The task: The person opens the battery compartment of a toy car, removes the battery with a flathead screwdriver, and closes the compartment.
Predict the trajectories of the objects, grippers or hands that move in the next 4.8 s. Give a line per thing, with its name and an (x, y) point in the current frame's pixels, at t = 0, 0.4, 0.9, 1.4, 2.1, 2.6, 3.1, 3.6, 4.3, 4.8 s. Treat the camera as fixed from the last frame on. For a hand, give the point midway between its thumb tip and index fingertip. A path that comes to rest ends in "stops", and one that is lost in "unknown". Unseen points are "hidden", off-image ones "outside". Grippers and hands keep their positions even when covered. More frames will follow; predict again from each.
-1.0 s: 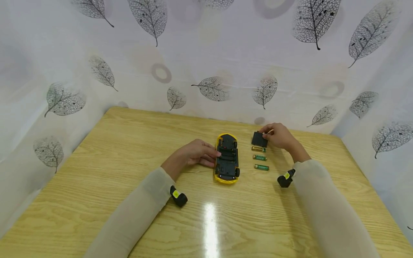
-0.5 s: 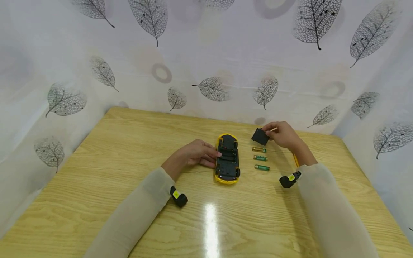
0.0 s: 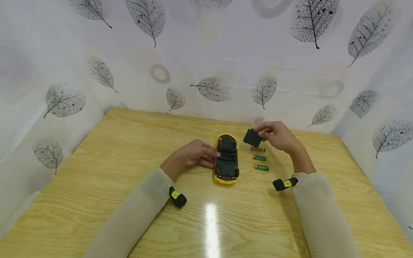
black battery cover: (252, 138) (243, 142) (238, 145) (233, 149) (228, 153) (227, 155) stops
right hand: (257, 132) (247, 135) (240, 138) (235, 141) (229, 146) (228, 148) (228, 150) (228, 151) (230, 153) (230, 154)

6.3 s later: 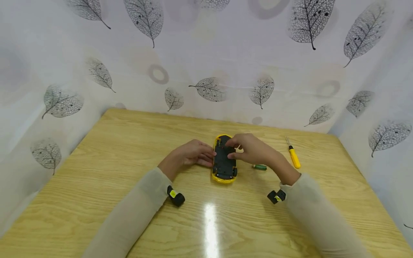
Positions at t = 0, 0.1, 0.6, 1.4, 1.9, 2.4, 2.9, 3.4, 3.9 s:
left hand: (217, 154) (217, 154) (217, 154) (215, 148) (213, 150) (212, 155) (207, 149) (212, 147) (213, 160)
right hand: (225, 152) (226, 154) (222, 167) (224, 171) (231, 170) (237, 165) stops

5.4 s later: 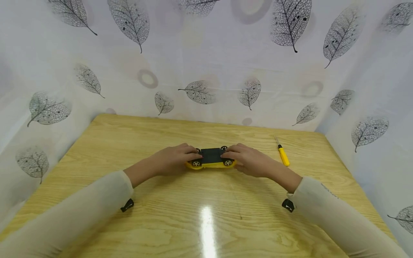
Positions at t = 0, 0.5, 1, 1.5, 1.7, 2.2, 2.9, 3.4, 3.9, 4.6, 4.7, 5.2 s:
yellow toy car: (212, 158) (212, 160) (210, 162) (210, 158) (210, 156) (210, 156) (209, 151) (208, 147) stops
left hand: (195, 163) (193, 160) (192, 161) (188, 159) (187, 155) (187, 153) (186, 146) (187, 142) (186, 143) (188, 140) (189, 140) (195, 147)
right hand: (228, 163) (228, 164) (229, 163) (232, 159) (232, 157) (233, 156) (231, 148) (231, 142) (230, 141) (227, 141) (227, 141) (224, 148)

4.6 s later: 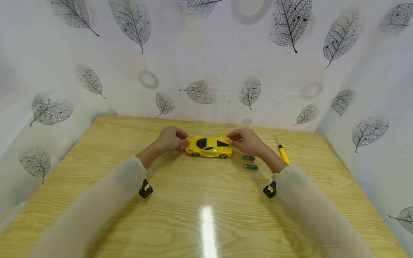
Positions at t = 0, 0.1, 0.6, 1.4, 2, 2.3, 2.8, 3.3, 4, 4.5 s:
left hand: (189, 141) (189, 140) (195, 147) (193, 151) (193, 144) (195, 145) (197, 148) (200, 146) (204, 145) (207, 147)
right hand: (228, 141) (227, 141) (225, 148) (225, 155) (222, 164) (223, 162) (220, 163) (216, 170) (214, 171) (212, 170)

